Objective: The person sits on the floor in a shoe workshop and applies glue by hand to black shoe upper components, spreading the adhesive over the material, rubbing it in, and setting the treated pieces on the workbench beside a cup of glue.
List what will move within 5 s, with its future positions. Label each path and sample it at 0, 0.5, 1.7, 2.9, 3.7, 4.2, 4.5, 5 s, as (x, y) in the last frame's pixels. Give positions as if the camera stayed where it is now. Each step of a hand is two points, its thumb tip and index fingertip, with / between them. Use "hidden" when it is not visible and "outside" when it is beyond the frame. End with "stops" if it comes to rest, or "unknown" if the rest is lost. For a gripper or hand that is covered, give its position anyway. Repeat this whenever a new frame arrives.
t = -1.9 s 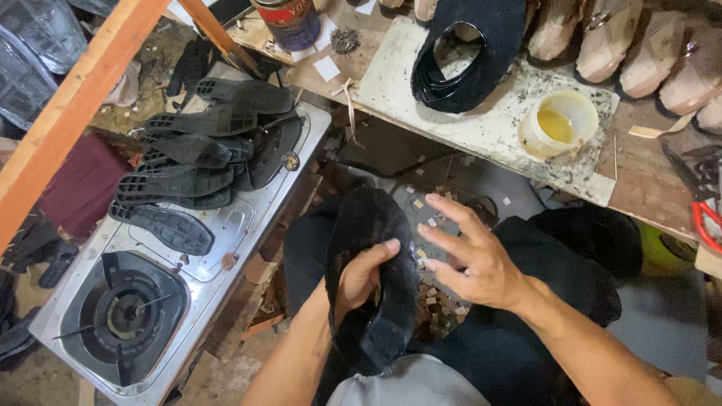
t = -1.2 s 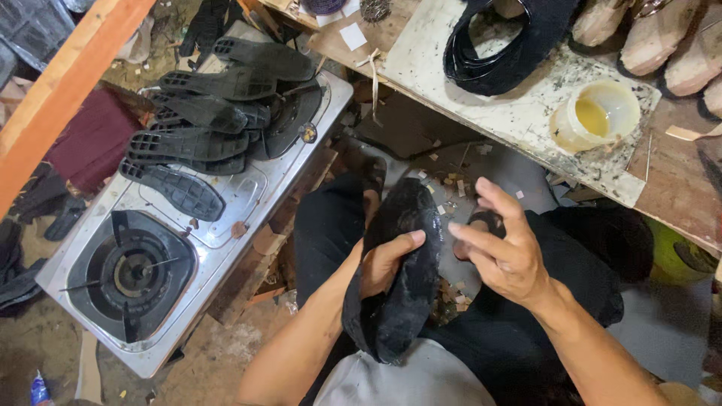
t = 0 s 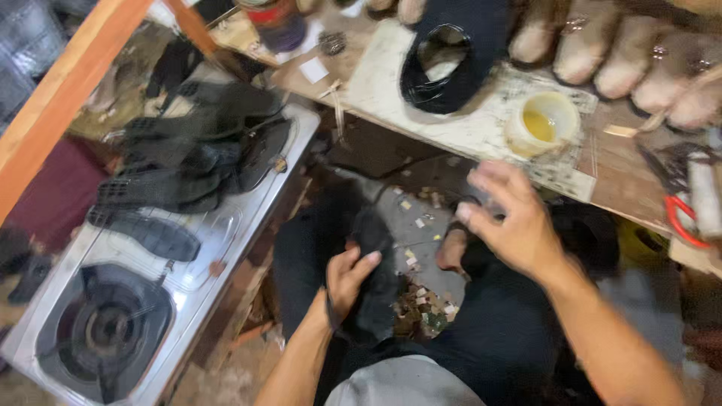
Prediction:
black shoe upper: (363, 262) (328, 259) (372, 244) (351, 272) (361, 309) (390, 296) (369, 294) (317, 291)
left hand: (377, 258)/(385, 264) (364, 257)/(364, 264) (396, 246)/(405, 247) (358, 260)/(364, 253) (387, 249)/(397, 235) (383, 250)/(387, 247) (346, 237)/(348, 222) (314, 227)/(319, 218)
right hand: (470, 215)/(477, 183) (524, 129)/(544, 121) (428, 289)/(410, 285) (492, 156)/(510, 127) (435, 281)/(409, 267) (436, 278)/(422, 274) (473, 226)/(459, 209) (500, 148)/(522, 134)

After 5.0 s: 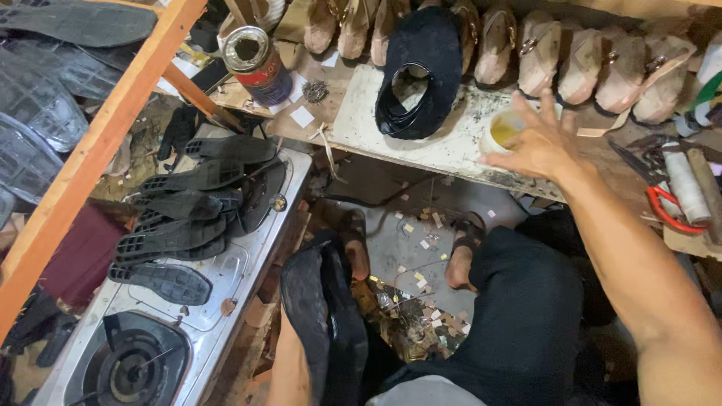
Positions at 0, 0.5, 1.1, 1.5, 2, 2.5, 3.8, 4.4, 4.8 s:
black shoe upper: (327, 321) (374, 307) (389, 312) (381, 305) (384, 316) (387, 310) (407, 304) (360, 319) (373, 307)
left hand: (319, 259)/(323, 249) (366, 246)/(377, 242) (389, 255)/(396, 248) (371, 247)/(381, 241) (374, 257)/(371, 260) (366, 253)/(360, 257) (399, 264)/(410, 272) (376, 291)/(381, 297) (393, 278)/(406, 273)
right hand: (486, 163)/(506, 147) (440, 262)/(433, 238) (440, 272)/(416, 258) (443, 273)/(417, 261) (450, 207)/(451, 181) (490, 175)/(501, 168) (430, 280)/(422, 238) (496, 162)/(513, 146) (457, 292)/(443, 268)

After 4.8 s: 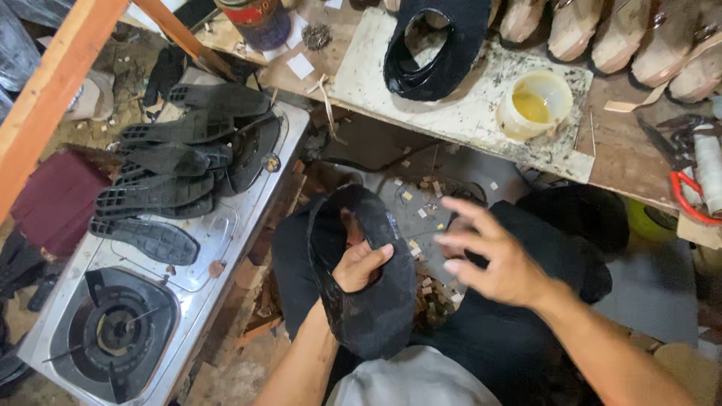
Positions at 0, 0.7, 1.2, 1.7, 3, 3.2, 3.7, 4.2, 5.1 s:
black shoe upper: (367, 276) (367, 285) (354, 274) (349, 293) (361, 299) (370, 301) (351, 294) (347, 294) (344, 295)
left hand: (389, 248)/(402, 244) (390, 253)/(406, 250) (367, 234)/(380, 226) (386, 269)/(396, 283) (403, 293)/(417, 288) (412, 294)/(426, 288) (395, 276)/(403, 279) (396, 280)/(406, 270) (393, 280)/(404, 270)
right hand: (454, 268)/(442, 242) (445, 267)/(423, 258) (437, 277)/(422, 266) (465, 200)/(463, 174) (452, 282)/(428, 277) (446, 281)/(421, 273) (454, 282)/(436, 276) (446, 279)/(428, 266) (450, 282)/(432, 270)

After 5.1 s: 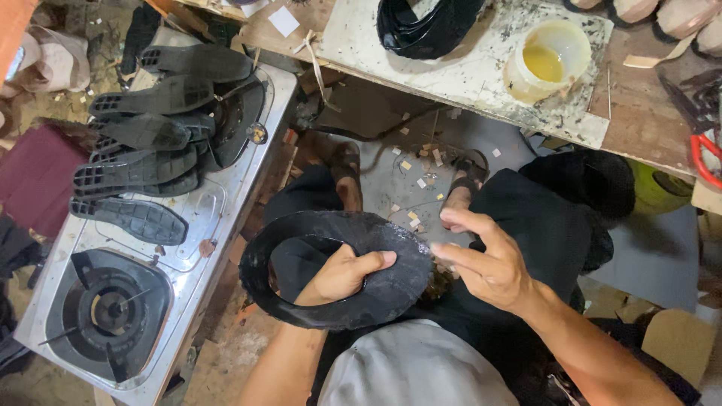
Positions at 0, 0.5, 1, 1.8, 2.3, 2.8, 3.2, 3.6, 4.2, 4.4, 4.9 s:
black shoe upper: (341, 271) (305, 299) (293, 304) (330, 301) (316, 312) (348, 282) (351, 288) (356, 290) (336, 252) (341, 235) (454, 204)
left hand: (391, 255)/(402, 244) (358, 223)/(372, 227) (348, 221)/(369, 227) (379, 241)/(393, 231) (372, 229)/(385, 235) (372, 223)/(389, 215) (377, 237)/(390, 231) (378, 238)/(393, 229) (342, 203)/(356, 194) (328, 191)/(350, 183) (361, 210)/(359, 189)
right hand: (449, 256)/(431, 244) (524, 132)/(530, 109) (554, 80)/(576, 78) (430, 216)/(403, 197) (412, 242)/(413, 186) (416, 229)/(404, 194) (425, 219)/(402, 202) (425, 224)/(401, 199) (420, 266)/(423, 215) (391, 317)/(421, 240) (443, 266)/(492, 215)

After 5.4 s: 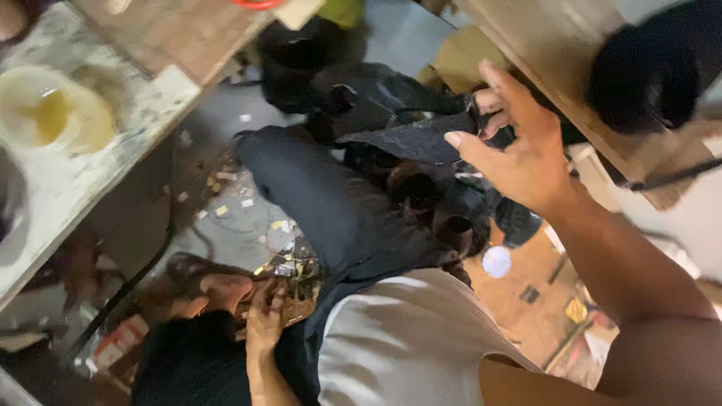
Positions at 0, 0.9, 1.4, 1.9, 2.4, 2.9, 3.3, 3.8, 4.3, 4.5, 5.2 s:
black shoe upper: (412, 133) (355, 82) (284, 60) (291, 65) (270, 69) stops
black shoe upper: outside outside outside outside outside outside (27, 303) (251, 347) outside (253, 354) (243, 381)
left hand: (281, 292)/(272, 279) (286, 302)/(274, 286) (293, 301)/(283, 294) (295, 299)/(288, 294) (263, 295)/(254, 284) (61, 252)/(13, 248) (117, 299)/(126, 308) (254, 300)/(256, 293) (249, 308)/(261, 306) (232, 291)/(231, 277) (226, 303)/(227, 289)
right hand: (455, 140)/(488, 72) (388, 69)/(406, 45) outside/(326, 5) (332, 56)/(342, 46) (355, 160)/(352, 140) (364, 120)/(365, 102) (363, 126)/(354, 104) (145, 125)/(121, 85) (160, 104)/(165, 76) (226, 203)/(213, 201) (262, 271)/(227, 300)

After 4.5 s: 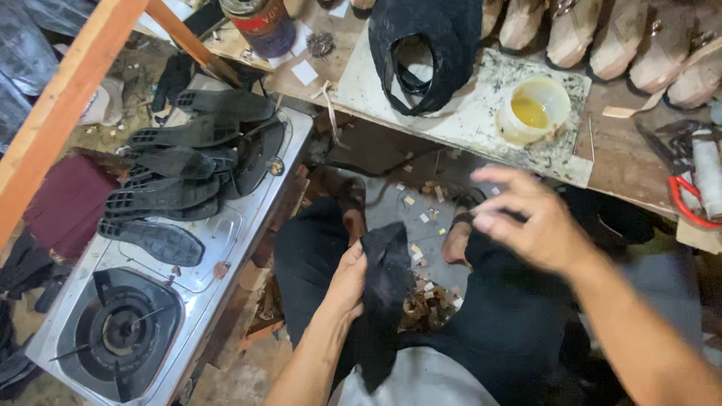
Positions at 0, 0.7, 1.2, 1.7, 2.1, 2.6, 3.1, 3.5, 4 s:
black shoe upper: (381, 299) (398, 313) (396, 310) (358, 311) (349, 302) (346, 309) (377, 308) (374, 305) (385, 295)
left hand: (384, 246)/(390, 240) (392, 252)/(400, 248) (390, 250)/(399, 244) (359, 244)/(361, 237) (343, 249)/(347, 245) (369, 242)/(376, 242) (385, 244)/(393, 240) (379, 236)/(390, 226) (382, 229)/(390, 225)
right hand: (488, 229)/(484, 218) (443, 277)/(425, 264) (445, 265)/(422, 260) (487, 216)/(479, 200) (491, 144)/(510, 107) (480, 210)/(482, 204) (439, 265)/(415, 248) (440, 274)/(416, 266) (448, 215)/(448, 187)

